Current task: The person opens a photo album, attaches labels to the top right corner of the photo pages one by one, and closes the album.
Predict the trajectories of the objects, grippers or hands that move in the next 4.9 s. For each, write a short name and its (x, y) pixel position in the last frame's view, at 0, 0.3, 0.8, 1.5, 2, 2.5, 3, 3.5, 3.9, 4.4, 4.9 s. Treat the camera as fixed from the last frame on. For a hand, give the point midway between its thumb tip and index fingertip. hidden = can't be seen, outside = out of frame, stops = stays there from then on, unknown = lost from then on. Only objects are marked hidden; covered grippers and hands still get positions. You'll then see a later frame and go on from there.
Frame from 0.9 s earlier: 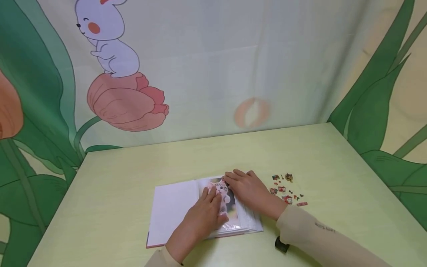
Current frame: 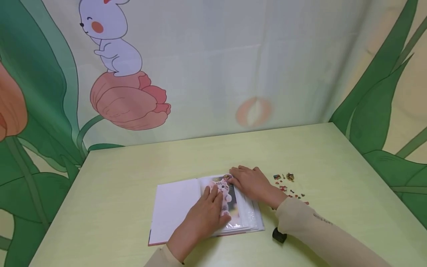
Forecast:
left hand: (219, 196) (220, 197) (220, 197) (221, 198) (221, 198) (222, 198) (232, 204) (232, 206) (231, 203) (225, 194) (207, 187)
right hand: (222, 171) (225, 170) (219, 183) (221, 174) (223, 172) (231, 168) (232, 175) stops

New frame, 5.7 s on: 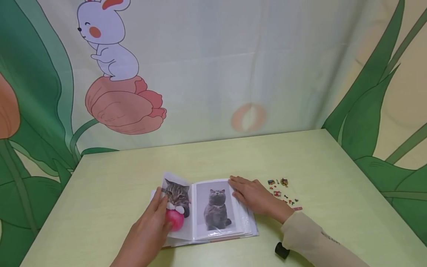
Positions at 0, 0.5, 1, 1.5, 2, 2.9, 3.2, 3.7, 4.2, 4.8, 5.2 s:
left hand: (169, 201) (165, 209) (168, 212) (168, 213) (169, 213) (215, 190) (234, 190) (251, 190) (255, 194) stops
right hand: (224, 181) (224, 181) (225, 181) (224, 181) (225, 179) (264, 170) (269, 172) (270, 176) stops

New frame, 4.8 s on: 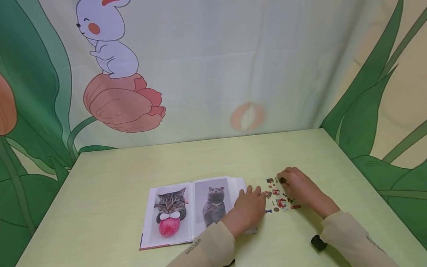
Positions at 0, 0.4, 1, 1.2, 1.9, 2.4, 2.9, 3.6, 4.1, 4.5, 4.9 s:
yellow-brown cartoon sticker: (282, 180) (283, 180) (285, 179) (288, 178) (284, 185) (284, 186) (283, 183) (247, 179) (218, 183) (197, 184) (187, 187)
left hand: (253, 192) (253, 194) (253, 194) (253, 194) (254, 194) (253, 193) (245, 190) (200, 192) (179, 196) (173, 200) (172, 203)
right hand: (268, 176) (270, 176) (273, 173) (276, 172) (271, 178) (272, 179) (270, 177) (239, 172) (213, 175) (194, 176) (184, 177)

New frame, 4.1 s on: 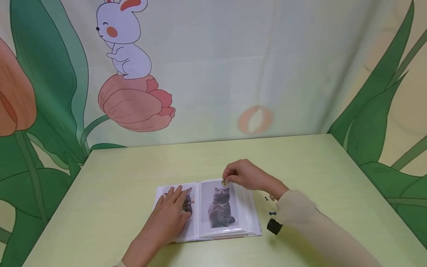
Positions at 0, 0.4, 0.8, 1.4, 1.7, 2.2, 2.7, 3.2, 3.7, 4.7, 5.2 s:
yellow-brown cartoon sticker: (224, 183) (204, 184) (193, 186) (191, 188) stops
left hand: (186, 195) (180, 199) (178, 202) (177, 203) (177, 204) stops
right hand: (219, 175) (201, 175) (191, 176) (187, 177) (187, 179) (188, 174) (189, 185) stops

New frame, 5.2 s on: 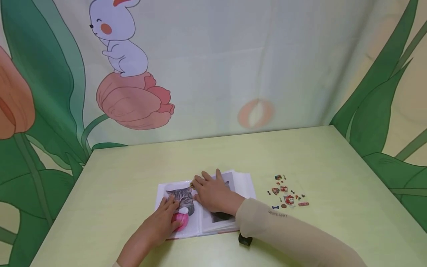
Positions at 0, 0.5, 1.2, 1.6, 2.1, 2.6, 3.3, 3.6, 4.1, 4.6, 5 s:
left hand: (180, 204) (179, 204) (180, 204) (180, 204) (180, 204) (181, 204) (180, 204) (180, 204) (180, 201) (175, 188) (182, 185)
right hand: (190, 183) (190, 183) (189, 184) (190, 183) (189, 188) (188, 185) (189, 188) (189, 185) (197, 174) (218, 163) (235, 164)

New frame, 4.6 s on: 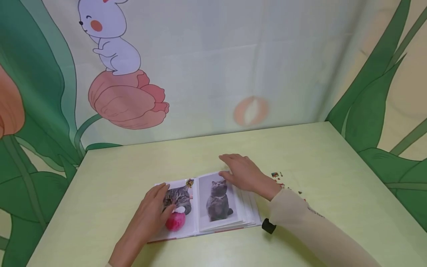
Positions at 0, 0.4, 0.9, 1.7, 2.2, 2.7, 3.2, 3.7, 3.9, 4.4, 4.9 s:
left hand: (172, 188) (179, 185) (188, 183) (224, 183) (249, 186) (254, 189) stops
right hand: (214, 161) (232, 162) (251, 161) (266, 170) (262, 177) (260, 181) stops

